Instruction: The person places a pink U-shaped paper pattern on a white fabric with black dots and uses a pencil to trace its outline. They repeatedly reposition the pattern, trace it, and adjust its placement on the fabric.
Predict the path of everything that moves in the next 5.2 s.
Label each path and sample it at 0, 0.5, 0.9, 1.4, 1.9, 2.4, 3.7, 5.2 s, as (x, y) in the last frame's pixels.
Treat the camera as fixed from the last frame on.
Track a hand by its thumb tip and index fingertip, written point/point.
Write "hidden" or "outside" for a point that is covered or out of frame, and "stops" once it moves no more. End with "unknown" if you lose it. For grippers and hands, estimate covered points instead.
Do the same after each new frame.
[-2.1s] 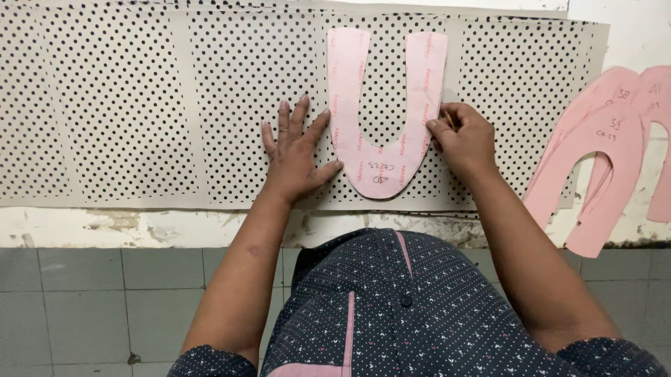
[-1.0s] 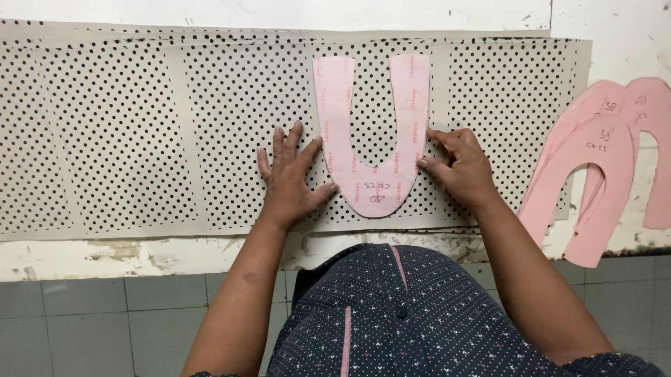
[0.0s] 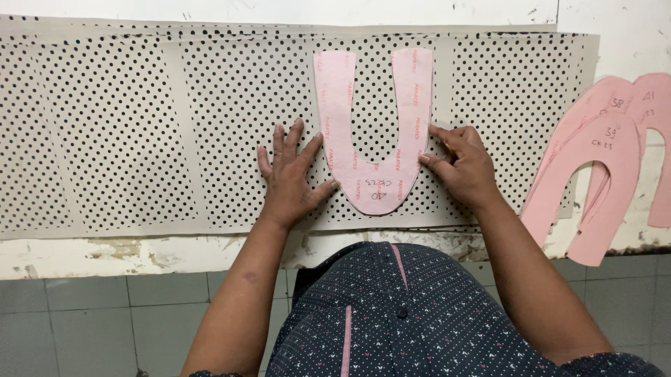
small yellow pencil: (441, 145) (440, 143) (441, 142) (442, 142) (441, 141) (441, 141) hidden (297, 135)
left hand: (337, 188)/(319, 138) (336, 187)/(318, 137) (337, 186)/(319, 136) (338, 186)/(320, 137) (338, 187)/(320, 138) (337, 186)/(319, 137) (320, 174)/(334, 135) (358, 163)/(344, 150)
right hand: (422, 161)/(432, 129) (420, 159)/(430, 127) (421, 158)/(430, 126) (421, 159)/(430, 128) (421, 159)/(429, 130) (421, 158)/(430, 128) (406, 139)/(368, 107) (298, 147)/(302, 147)

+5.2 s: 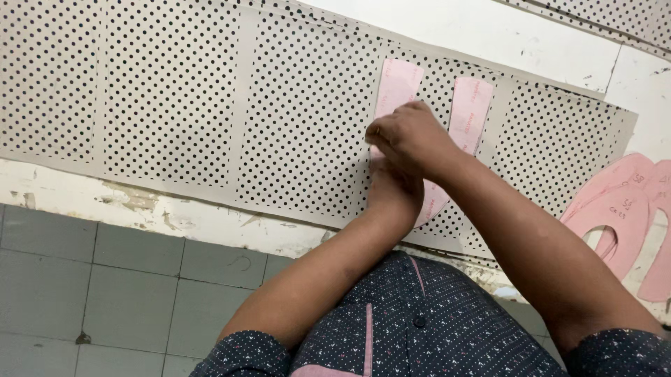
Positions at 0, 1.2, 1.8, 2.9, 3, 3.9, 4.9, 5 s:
pink U-shaped paper pattern marked 40: (429, 193) (423, 190) (419, 194) (440, 194) (442, 193) stops
small yellow pencil: (371, 130) (436, 56) (413, 141) (474, 126) (474, 111) (492, 64) (507, 127) (495, 161)
left hand: (415, 171)/(401, 155) (401, 196)/(393, 123) (402, 197)/(392, 120) (425, 178)/(457, 159) (420, 182)/(460, 155) (429, 159)/(470, 125) (426, 161)/(470, 131) (422, 163)/(468, 133)
right hand: (369, 141)/(371, 142) (434, 61)/(434, 60) (409, 144)/(410, 146) (468, 129)/(468, 127) (471, 113)/(471, 110) (485, 67)/(486, 64) (506, 131)/(503, 131) (494, 164)/(492, 164)

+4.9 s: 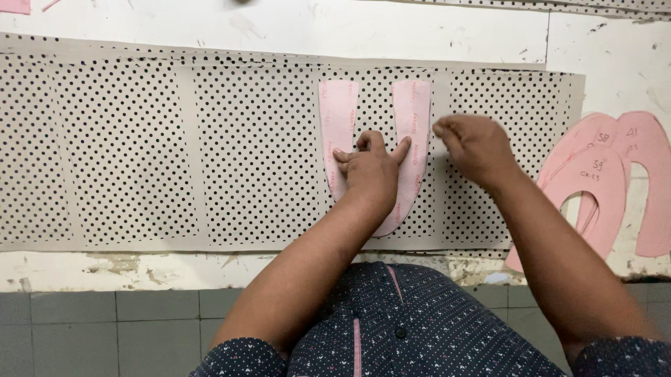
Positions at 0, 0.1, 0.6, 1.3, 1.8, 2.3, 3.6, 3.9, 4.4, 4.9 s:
pink U-shaped paper pattern marked 40: (398, 201) (399, 202) (391, 213) (374, 220) (369, 220) (347, 199) (353, 201) (360, 222) (372, 236) (387, 227)
small yellow pencil: (438, 126) (436, 161) (427, 198) (394, 262) (351, 258) (339, 241) (320, 150) (430, 188) (440, 230) (603, 254)
stack of pink U-shaped paper patterns: (591, 173) (591, 173) (591, 173) (591, 173) (591, 173) (591, 173) (591, 173) (591, 173) (591, 173) (610, 181)
left hand: (370, 175)/(407, 137) (366, 177)/(405, 139) (373, 189)/(399, 158) (360, 229)/(361, 180) (357, 226)/(344, 185) (388, 242)/(391, 214) (369, 228)/(360, 210) (334, 234)/(322, 214) (340, 232)/(340, 220) (362, 233)/(359, 235)
right hand: (437, 130)/(437, 130) (434, 165)/(435, 163) (426, 205)/(426, 199) (389, 267)/(391, 262) (352, 264)/(351, 255) (343, 243)/(338, 233) (324, 153)/(326, 152) (423, 197)/(423, 190) (428, 242)/(435, 217) (552, 268)/(590, 243)

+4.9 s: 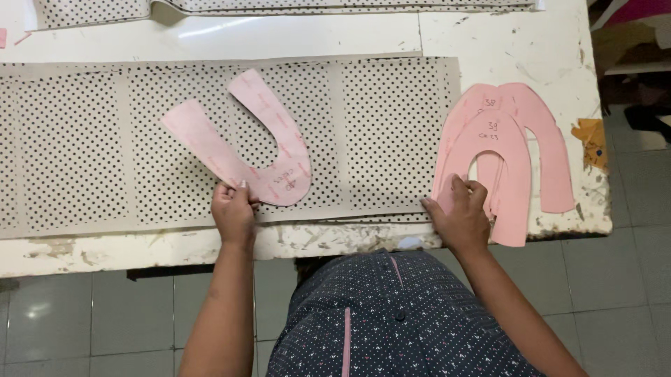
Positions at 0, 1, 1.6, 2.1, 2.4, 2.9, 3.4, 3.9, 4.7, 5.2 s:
pink U-shaped paper pattern marked 40: (269, 177) (391, 123) (384, 85) stops
small yellow pencil: (467, 184) (461, 157) (450, 142) (445, 165) stops
stack of pink U-shaped paper patterns: (490, 135) (509, 126) stops
left hand: (244, 181)/(243, 183) (327, 156)/(332, 131) (347, 194)/(340, 142) (344, 192)/(342, 142) (343, 192)/(341, 142) (344, 189)/(340, 140) (345, 188)/(343, 146) stops
right hand: (426, 204)/(458, 178) (444, 164)/(439, 159) (429, 149)/(444, 141) (427, 184)/(437, 151) stops

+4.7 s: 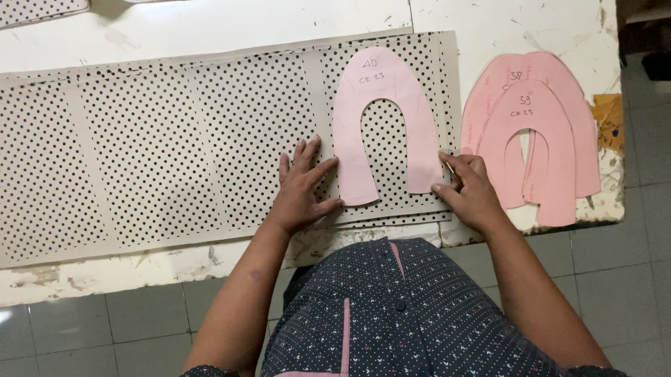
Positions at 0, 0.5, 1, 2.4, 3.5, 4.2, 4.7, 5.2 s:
small yellow pencil: (451, 169) (450, 168) (397, 125) (448, 186) (446, 188) (446, 186) (446, 188) (440, 185)
left hand: (341, 206)/(336, 161) (344, 204)/(337, 161) (344, 203)/(336, 161) (339, 204)/(334, 162) (341, 212)/(333, 162) (339, 205)/(331, 161) (341, 205)/(334, 159) (388, 181)/(360, 144)
right hand: (434, 189)/(442, 154) (433, 190)/(443, 156) (399, 133)/(387, 120) (428, 192)/(440, 172) (426, 193)/(439, 175) (426, 193)/(439, 173) (429, 193)/(441, 173) (429, 196)/(437, 177)

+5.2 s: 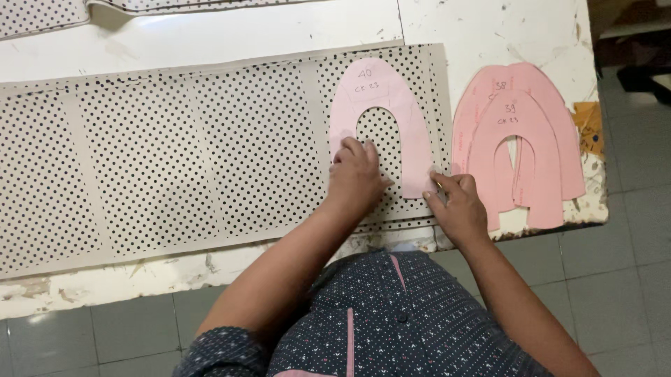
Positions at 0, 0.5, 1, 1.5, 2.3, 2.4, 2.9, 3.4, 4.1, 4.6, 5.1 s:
pink U-shaped paper pattern marked 40: (373, 94) (370, 94) (371, 93) (347, 102) (367, 86) (367, 87) (374, 93) (379, 101) (377, 102) stops
small yellow pencil: (438, 185) (425, 150) (336, 138) (337, 78) (371, 44) (382, 44) (444, 150) (458, 199) (430, 208) (427, 208) (420, 192)
left hand: (388, 182)/(360, 147) (414, 181)/(382, 130) (417, 190)/(393, 145) (412, 179)/(393, 123) (413, 180)/(397, 120) (413, 181)/(396, 119) (416, 187)/(398, 127) (419, 192)/(400, 132) (419, 195)/(402, 134) (414, 188)/(399, 133) (403, 179)/(397, 133)
right hand: (427, 197)/(434, 178) (416, 150)/(417, 146) (328, 148)/(331, 146) (331, 85)/(331, 82) (365, 48)/(366, 45) (376, 49)/(378, 47) (441, 154)/(440, 150) (451, 201)/(451, 198) (424, 211)/(419, 204) (420, 211)/(418, 204) (415, 191)/(413, 187)

